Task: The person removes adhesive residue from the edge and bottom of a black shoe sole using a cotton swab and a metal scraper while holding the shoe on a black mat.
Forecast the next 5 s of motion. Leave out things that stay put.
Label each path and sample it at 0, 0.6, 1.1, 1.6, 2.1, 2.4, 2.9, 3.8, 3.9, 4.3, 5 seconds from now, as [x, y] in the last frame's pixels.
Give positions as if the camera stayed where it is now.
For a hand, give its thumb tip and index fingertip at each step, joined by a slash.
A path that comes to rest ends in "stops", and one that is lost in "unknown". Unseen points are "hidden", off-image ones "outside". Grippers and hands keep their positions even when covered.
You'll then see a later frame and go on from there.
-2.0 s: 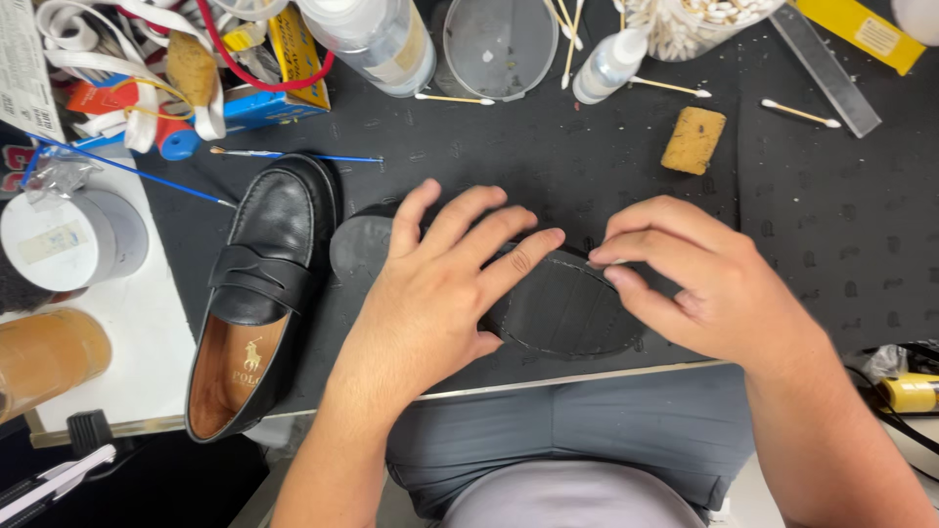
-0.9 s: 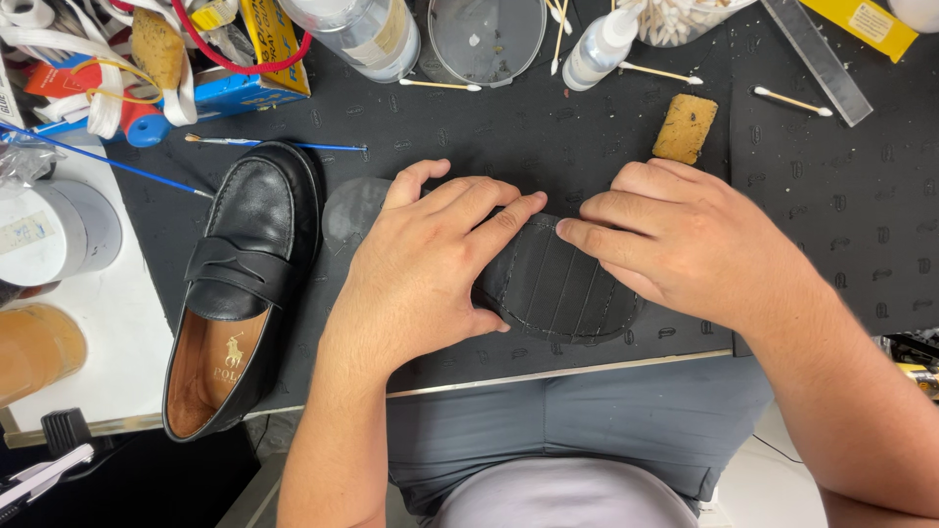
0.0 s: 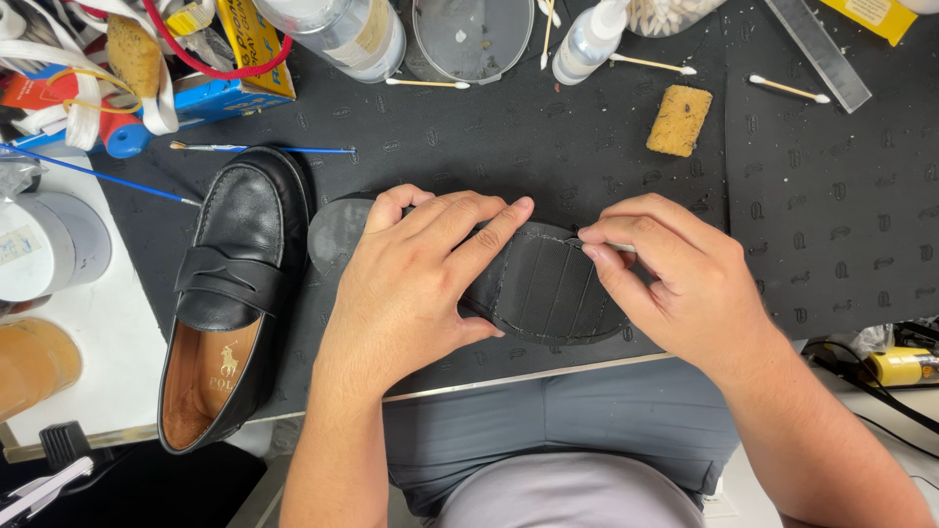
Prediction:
thin metal scraper: [616, 246] [602, 245] [597, 245] [606, 240] [618, 242] [587, 250] [574, 245] [604, 229] [603, 230] hidden hidden
right hand: [590, 249]/[589, 233] [586, 247]/[588, 234] [584, 247]/[581, 234] [588, 238]/[579, 235] [595, 237]/[604, 227] [583, 254]/[590, 245] [578, 254]/[582, 245] [594, 242]/[563, 233] [594, 245]/[564, 233] [580, 239]/[564, 226] [577, 259]/[564, 239]

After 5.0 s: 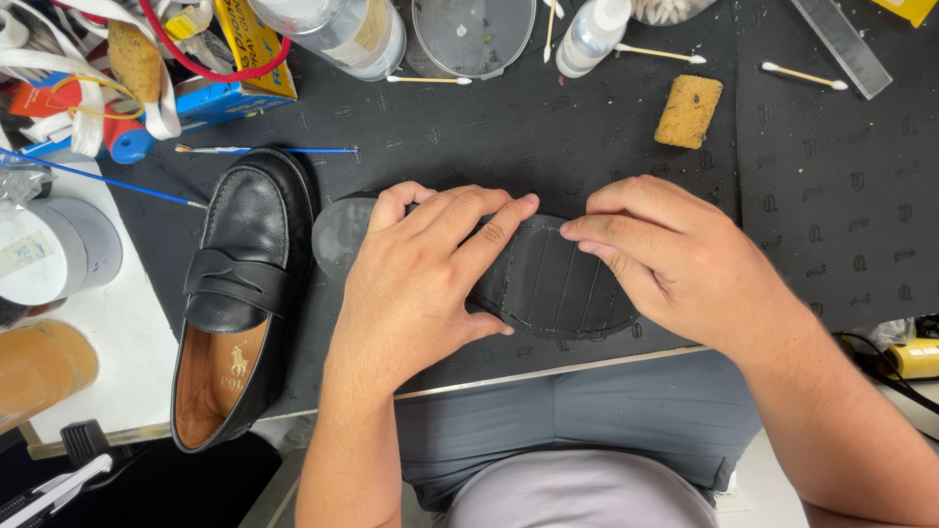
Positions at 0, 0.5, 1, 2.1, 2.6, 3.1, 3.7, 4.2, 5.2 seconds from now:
thin metal scraper: hidden hidden hidden hidden hidden hidden hidden [629, 190] [765, 183]
left hand: [502, 335]/[531, 204] [503, 335]/[532, 201] [513, 321]/[512, 181] [521, 321]/[509, 180] [521, 322]/[509, 177] [526, 323]/[510, 176] [526, 323]/[510, 176] [564, 338]/[556, 199] [505, 313]/[521, 202]
right hand: [583, 254]/[569, 233] [602, 240]/[576, 228] [598, 228]/[594, 211] [565, 219]/[553, 200] [581, 205]/[559, 198] [572, 199]/[557, 195] [567, 198]/[559, 189] [614, 189]/[612, 180] [740, 168]/[746, 166]

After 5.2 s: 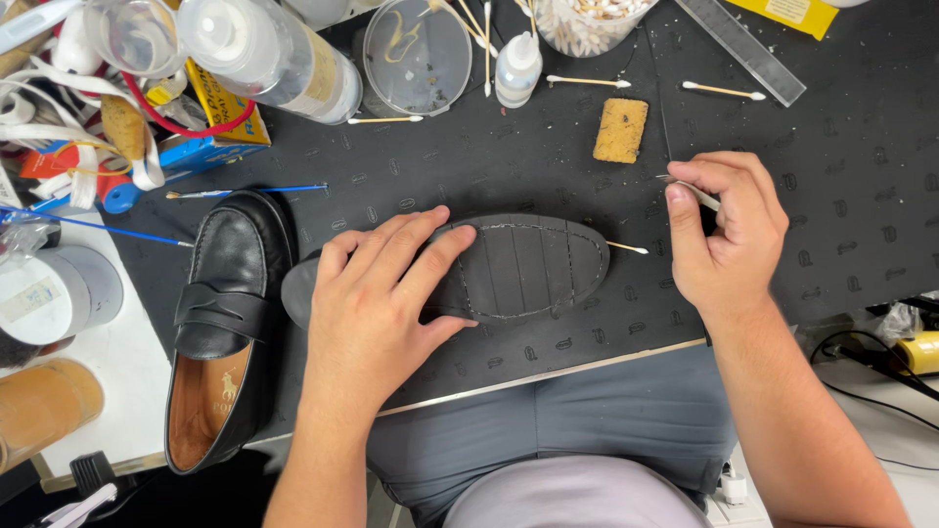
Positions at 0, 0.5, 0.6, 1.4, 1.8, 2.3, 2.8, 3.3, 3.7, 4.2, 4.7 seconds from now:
black loafer with grooved sole: [448, 276] [472, 277] [462, 273] stops
thin metal scraper: [698, 194] [656, 234] [592, 251] [499, 270] [497, 266] [506, 246] [507, 254] [500, 259] [505, 248] [504, 258] [505, 260]
left hand: [467, 331]/[463, 228] [490, 324]/[419, 236] [489, 324]/[403, 249] stops
right hand: [674, 182]/[679, 180] [632, 222]/[643, 214] [562, 240]/[572, 229] [472, 251]/[471, 240] [474, 248]/[471, 242] [483, 232]/[481, 223] [483, 240]/[481, 233] [476, 249]/[476, 240] [479, 238]/[480, 230] [478, 249]/[479, 242] [478, 246]/[479, 241]

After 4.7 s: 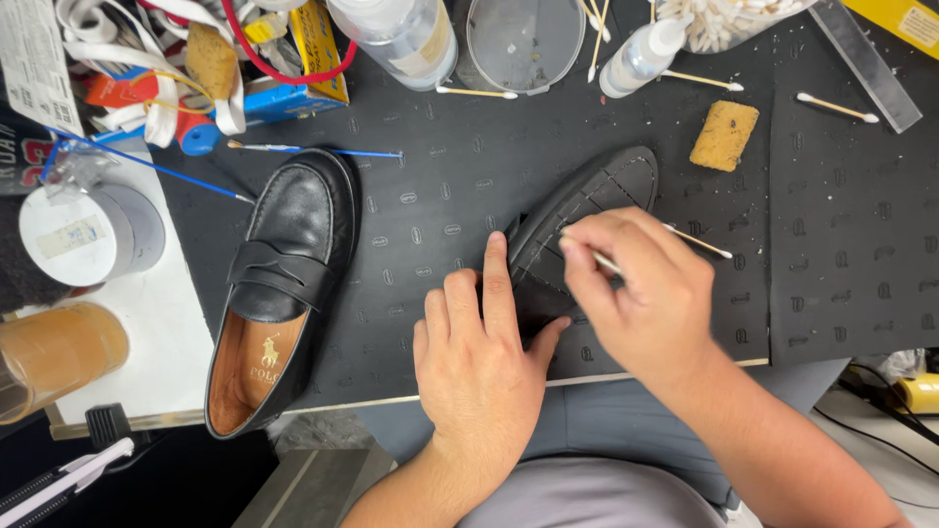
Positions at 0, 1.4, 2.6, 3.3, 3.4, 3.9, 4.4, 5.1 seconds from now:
thin metal scraper: [602, 260] [606, 247] [579, 276] [565, 292] [586, 282] [628, 273] [655, 238] [615, 257]
left hand: [559, 327]/[491, 240] [559, 327]/[491, 237] [554, 325]/[488, 238] [553, 311]/[492, 233] [557, 325]/[491, 239] [570, 331]/[492, 240] [552, 251]/[533, 216] [567, 311]/[531, 219]
right hand: [571, 240]/[577, 236] [578, 230]/[584, 220] [551, 260]/[556, 252] [541, 276]/[547, 267] [558, 261]/[561, 251] [591, 254]/[593, 244] [618, 215]/[619, 204] [585, 237]/[593, 229]

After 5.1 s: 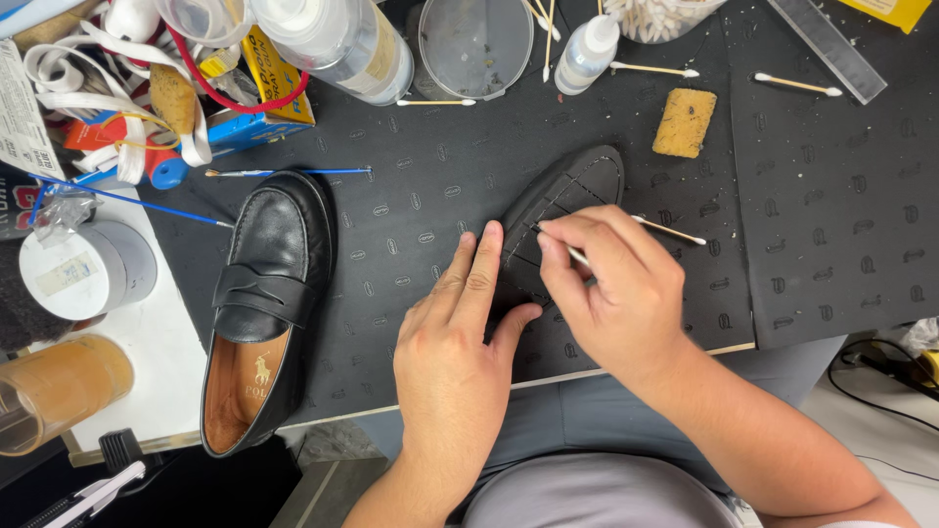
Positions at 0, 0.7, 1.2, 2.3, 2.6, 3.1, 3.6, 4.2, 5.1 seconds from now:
thin metal scraper: [575, 254] [578, 253] [569, 253] [565, 259] [563, 267] [596, 229] [568, 271] [570, 266] [600, 269]
right hand: [544, 237]/[550, 228] [546, 236]/[552, 228] [543, 240]/[547, 233] [544, 244]/[548, 237] [537, 252]/[544, 242] [563, 211]/[567, 203] [539, 252]/[542, 241] [545, 243]/[546, 234] [561, 250]/[565, 243]

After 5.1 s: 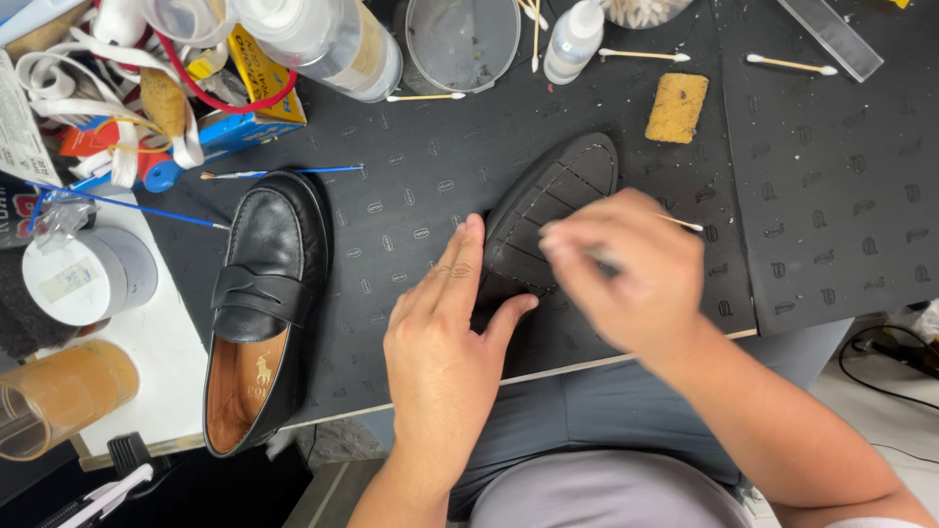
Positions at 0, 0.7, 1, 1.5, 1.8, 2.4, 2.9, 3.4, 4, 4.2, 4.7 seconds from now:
black loafer with grooved sole: [509, 261] [500, 246] [492, 235] [488, 238] [487, 240] [488, 242] [490, 238] [492, 240] [491, 240] [492, 236] [498, 242]
thin metal scraper: [594, 258] [651, 207] [645, 210] [609, 215] [595, 235] [588, 248] [592, 231] [589, 247] [588, 242] [593, 233] [599, 248]
left hand: [528, 302]/[468, 217] [503, 243]/[460, 177] [501, 296]/[432, 164] [505, 279]/[436, 154] [505, 281]/[437, 158] [503, 281]/[440, 161] [502, 275]/[443, 159] [508, 281]/[449, 160] [504, 282]/[447, 161] [505, 273]/[448, 158] [514, 272]/[454, 168]
right hand: [555, 239]/[558, 232] [624, 186]/[620, 178] [614, 193]/[613, 185] [577, 202]/[577, 192] [565, 222]/[569, 213] [563, 231]/[567, 223] [571, 211]/[573, 205] [565, 230]/[567, 224] [564, 225]/[568, 218] [572, 214]/[576, 210] [571, 226]/[574, 219]

